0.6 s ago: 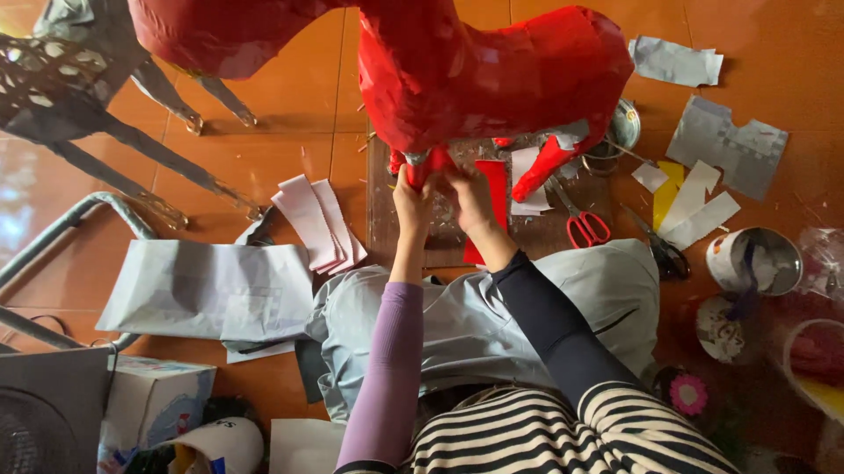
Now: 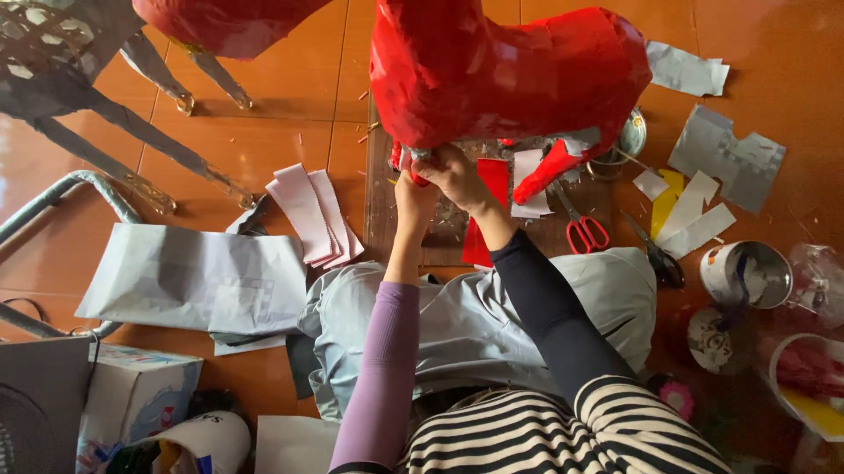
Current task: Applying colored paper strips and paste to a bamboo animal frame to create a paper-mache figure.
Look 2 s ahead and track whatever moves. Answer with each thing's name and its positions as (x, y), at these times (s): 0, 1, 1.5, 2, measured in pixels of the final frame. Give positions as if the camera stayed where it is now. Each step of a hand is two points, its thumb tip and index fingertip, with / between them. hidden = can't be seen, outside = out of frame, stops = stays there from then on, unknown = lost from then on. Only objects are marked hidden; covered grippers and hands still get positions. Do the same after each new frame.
small red paper piece: (418, 172) (402, 150) stops
left hand: (435, 168)/(425, 152) (408, 179)/(403, 155) (415, 158)/(403, 138) (401, 215)/(381, 202)
right hand: (413, 163)/(406, 152) (412, 141)/(404, 137) (407, 133)/(395, 132) (465, 227)/(461, 228)

